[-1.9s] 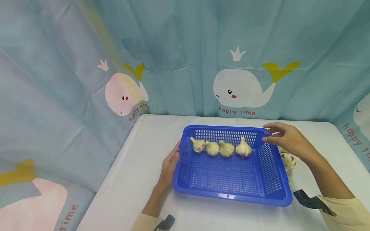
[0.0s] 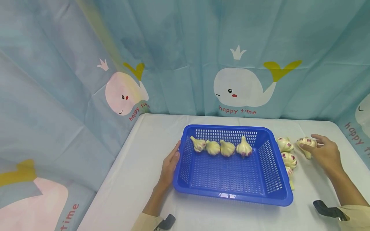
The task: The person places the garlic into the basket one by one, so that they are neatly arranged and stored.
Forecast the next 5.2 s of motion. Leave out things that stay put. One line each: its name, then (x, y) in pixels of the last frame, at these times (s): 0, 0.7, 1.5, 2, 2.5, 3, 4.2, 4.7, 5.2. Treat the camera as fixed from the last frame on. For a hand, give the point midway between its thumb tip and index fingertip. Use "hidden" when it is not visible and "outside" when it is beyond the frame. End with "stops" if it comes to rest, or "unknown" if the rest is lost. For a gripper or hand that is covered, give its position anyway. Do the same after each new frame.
white garlic bulb with purple streaks: (307, 144) (310, 145) (314, 149) (315, 148) (313, 145) (309, 144) (297, 130) (288, 125) (280, 119)
right hand: (310, 140) (312, 144) (315, 146) (316, 144) (313, 143) (309, 142) (297, 129) (287, 123) (280, 117)

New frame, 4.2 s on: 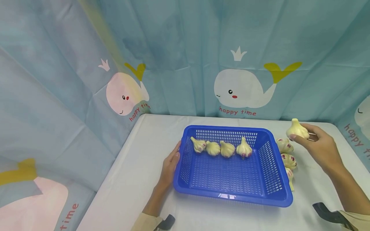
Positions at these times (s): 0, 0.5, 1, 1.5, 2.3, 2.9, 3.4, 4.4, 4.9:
white garlic bulb with purple streaks: (297, 132) (287, 126) (280, 120) (268, 118) (256, 119) (243, 122) (235, 126) (221, 135) (215, 140)
right hand: (297, 130) (287, 125) (280, 118) (267, 115) (254, 117) (241, 120) (232, 126) (218, 135) (212, 140)

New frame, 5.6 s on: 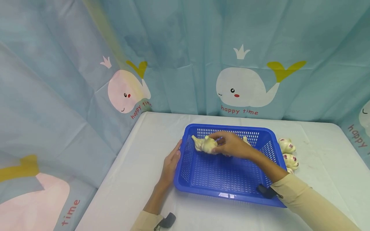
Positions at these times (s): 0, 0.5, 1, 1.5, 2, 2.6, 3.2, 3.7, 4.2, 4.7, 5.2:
white garlic bulb with purple streaks: (209, 146) (205, 151) (202, 155) (201, 156) (201, 158) (199, 166) stops
right hand: (207, 146) (202, 151) (200, 155) (198, 156) (197, 158) (198, 158) (199, 161) (202, 156) (208, 146) (220, 139) (236, 136)

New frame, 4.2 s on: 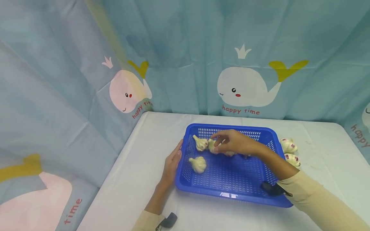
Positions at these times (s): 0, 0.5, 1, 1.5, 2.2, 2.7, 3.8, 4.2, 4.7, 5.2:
white garlic bulb with purple streaks: (293, 160) (293, 160) (293, 160) (293, 160) (293, 160) (293, 160) (293, 160) (293, 162) (300, 163) (304, 164)
right hand: (209, 146) (221, 139) (237, 136) (255, 138) (274, 144) (284, 148) (288, 163) (290, 167) (294, 169) (296, 170)

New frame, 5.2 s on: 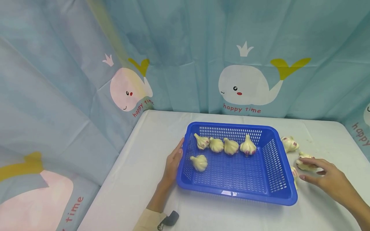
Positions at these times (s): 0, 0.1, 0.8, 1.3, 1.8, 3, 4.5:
white garlic bulb with purple streaks: (307, 162) (307, 162) (312, 162) (312, 162) (312, 162) (315, 156) (300, 137)
right hand: (297, 168) (299, 167) (313, 159) (317, 158) (315, 160) (314, 155) (299, 138)

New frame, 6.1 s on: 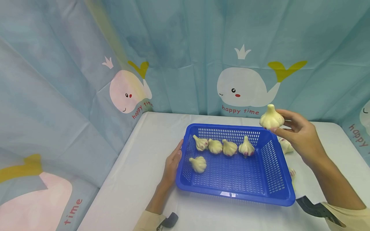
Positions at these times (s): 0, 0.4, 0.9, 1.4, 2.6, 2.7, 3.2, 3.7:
white garlic bulb with purple streaks: (272, 119) (266, 115) (252, 117) (240, 122) (226, 144) (225, 145) (220, 150) (218, 155)
right hand: (273, 119) (267, 115) (252, 116) (240, 121) (223, 145) (222, 146) (219, 151) (217, 157)

